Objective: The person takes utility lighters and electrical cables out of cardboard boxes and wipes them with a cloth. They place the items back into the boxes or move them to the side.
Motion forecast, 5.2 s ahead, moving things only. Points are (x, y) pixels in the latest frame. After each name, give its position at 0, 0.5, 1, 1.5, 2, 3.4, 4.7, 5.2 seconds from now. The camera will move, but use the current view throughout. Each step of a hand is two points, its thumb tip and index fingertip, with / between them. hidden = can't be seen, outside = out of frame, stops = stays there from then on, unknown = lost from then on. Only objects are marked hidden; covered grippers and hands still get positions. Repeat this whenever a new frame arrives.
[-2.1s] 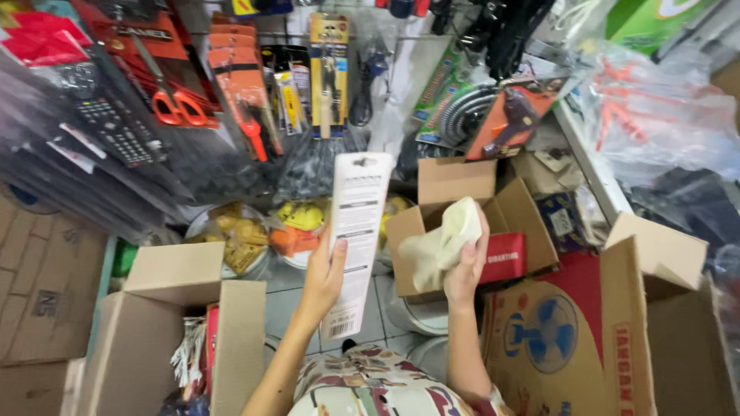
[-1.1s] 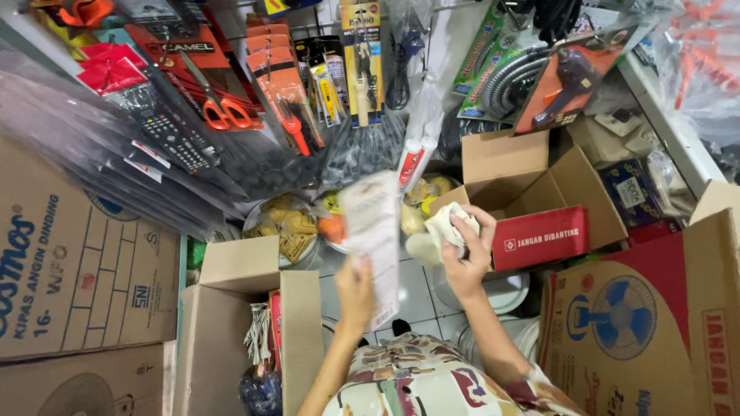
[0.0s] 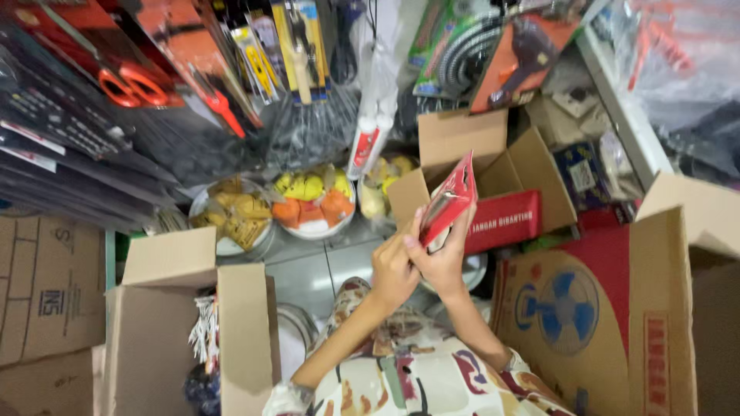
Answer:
cream wiping cloth: (439, 240) hidden hidden hidden outside (395, 95) outside (164, 415)
red utility lighter in pack: (449, 206) (456, 55) outside outside (401, 11) (356, 8) stops
left hand: (427, 245)/(421, 206) (412, 88)/(411, 92) (421, 1)/(418, 8) outside/(391, 16) outside (356, 148)/(349, 139) (158, 405)/(152, 401) (195, 374)/(170, 372)
right hand: (409, 236)/(453, 197) outside/(474, 6) outside outside outside (397, 87)/(396, 62) (129, 411)/(110, 403) (162, 413)/(149, 407)

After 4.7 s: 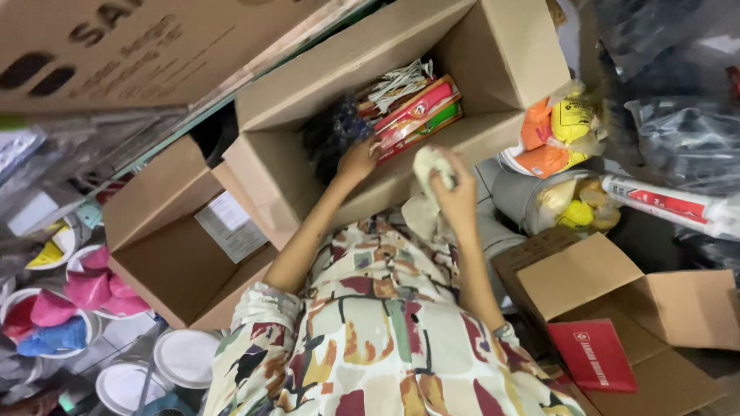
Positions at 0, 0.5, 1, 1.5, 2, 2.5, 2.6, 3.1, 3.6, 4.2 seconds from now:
cream wiping cloth: (429, 185) (406, 184) (408, 187) (434, 189) (508, 254) (531, 316) (503, 308) (587, 372) (602, 345) (458, 316)
red utility lighter in pack: (413, 113) (421, 133) (420, 148) (416, 142) (428, 195) (544, 149) (513, 133) (506, 178) (492, 256) (513, 123)
left hand: (380, 148)/(379, 137) (389, 154)/(389, 131) (392, 157)/(388, 138) (387, 161)/(394, 137) (365, 240)/(387, 207) (354, 230)/(476, 191) (515, 190)/(540, 178) (515, 249)/(559, 267) (538, 320)/(517, 317) (547, 210)/(539, 237)
right hand: (434, 171)/(437, 149) (407, 180)/(408, 164) (410, 184)/(412, 167) (444, 183)/(451, 168) (553, 243)/(563, 223) (608, 331)/(609, 308) (577, 320)/(572, 298) outside/(645, 385) (591, 349)/(633, 349) (469, 321)/(479, 300)

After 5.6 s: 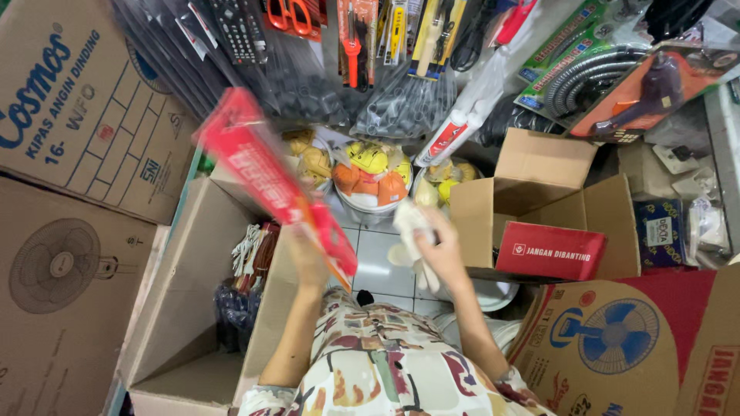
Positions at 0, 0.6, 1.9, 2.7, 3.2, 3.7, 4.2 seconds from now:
cream wiping cloth: (413, 237) (371, 243) (357, 281) (338, 253) (393, 241) (571, 143) outside
red utility lighter in pack: (281, 191) (304, 185) (310, 209) (296, 221) (286, 171) (530, 131) outside
left hand: (290, 222)/(314, 198) (321, 235)/(332, 221) (300, 207)/(310, 229) (284, 224)/(292, 234) (282, 185)/(299, 197) (511, 133)/(505, 137) outside/(636, 16)
right hand: (416, 231)/(418, 208) (360, 272)/(361, 255) (360, 271)/(355, 255) (326, 252)/(334, 225) (392, 253)/(398, 236) (559, 149)/(576, 127) outside

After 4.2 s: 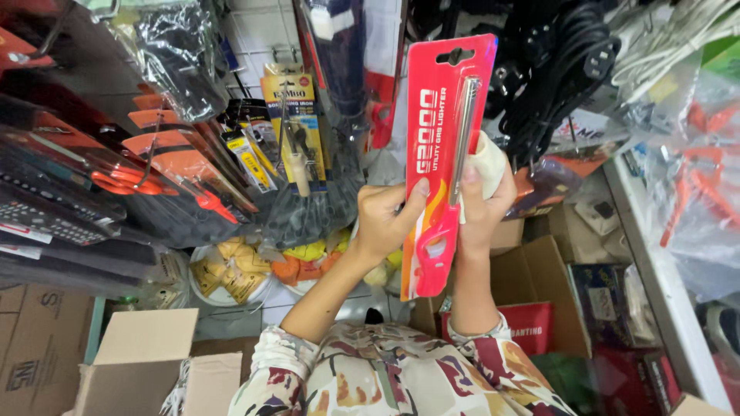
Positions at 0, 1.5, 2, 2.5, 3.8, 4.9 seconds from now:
cream wiping cloth: (487, 168) (437, 92) (430, 79) (436, 73) outside outside
red utility lighter in pack: (441, 168) (413, 93) (401, 98) (406, 106) hidden hidden
left hand: (425, 185)/(423, 199) (392, 106)/(389, 104) (396, 119)/(370, 107) (405, 148)/(390, 113) outside outside
right hand: (472, 167)/(476, 139) (426, 88)/(432, 78) (418, 76)/(424, 66) (422, 74)/(432, 62) (223, 415)/(221, 389) outside

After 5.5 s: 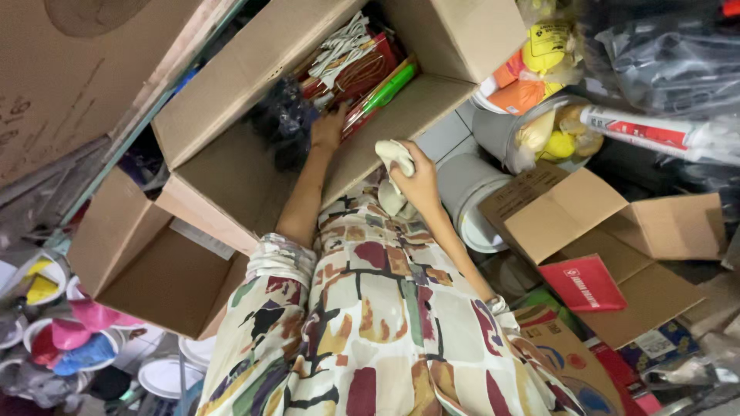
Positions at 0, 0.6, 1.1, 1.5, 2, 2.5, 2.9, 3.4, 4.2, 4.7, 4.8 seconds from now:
cream wiping cloth: (394, 168) (443, 159) (477, 176) (515, 213) (515, 234) outside outside outside outside outside outside
green utility lighter in pack: (378, 97) (361, 91) (393, 141) (470, 107) (463, 49) (619, 184) (656, 198) (685, 210) (622, 186) (583, 197) (583, 177)
left hand: (338, 118)/(344, 103) (326, 107)/(328, 103) (338, 188)/(349, 168) (331, 187)/(385, 115) (516, 103)/(564, 57) outside outside outside (642, 284)/(672, 260) (563, 245)/(573, 239) (558, 237)/(574, 232)
right hand: (394, 165)/(395, 143) (454, 150)/(464, 131) (520, 141)/(524, 112) (595, 186)/(590, 163) (571, 224)/(564, 199) outside outside outside outside outside outside

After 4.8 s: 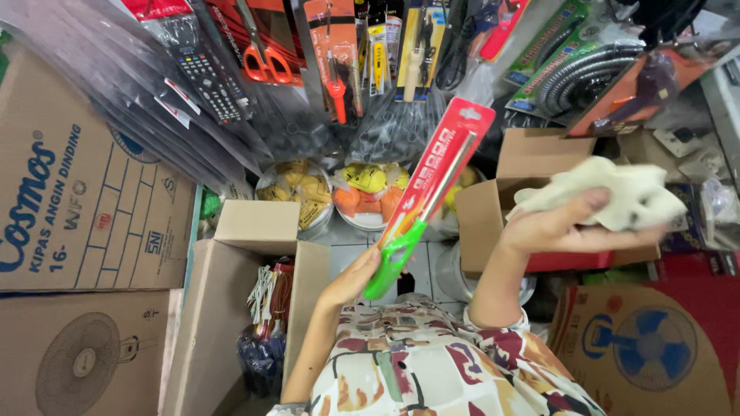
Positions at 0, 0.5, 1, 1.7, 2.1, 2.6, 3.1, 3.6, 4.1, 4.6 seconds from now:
cream wiping cloth: (607, 194) (403, 225) (391, 291) (423, 249) (394, 277) (455, 253) (401, 267) (406, 292) (468, 296) (491, 224)
green utility lighter in pack: (425, 199) (412, 180) (374, 155) (418, 163) (323, 168) (378, 175) (413, 158) (356, 212) (353, 231) (417, 294)
left hand: (380, 251)/(405, 237) (381, 258)/(394, 224) (349, 243)/(389, 229) (383, 263)/(406, 234) (342, 270)/(360, 234) (353, 236)/(373, 249) (379, 262)/(392, 226) (343, 256)/(398, 218) (317, 253)/(398, 245) (400, 298)/(427, 273)
right hand: (604, 192)/(667, 215) (402, 238)/(402, 216) (385, 300)/(382, 293) (417, 261)/(436, 222) (391, 288)/(391, 268) (469, 247)/(478, 223) (391, 277)/(410, 239) (397, 299)/(413, 280) (472, 286)/(484, 271) (486, 221)/(513, 224)

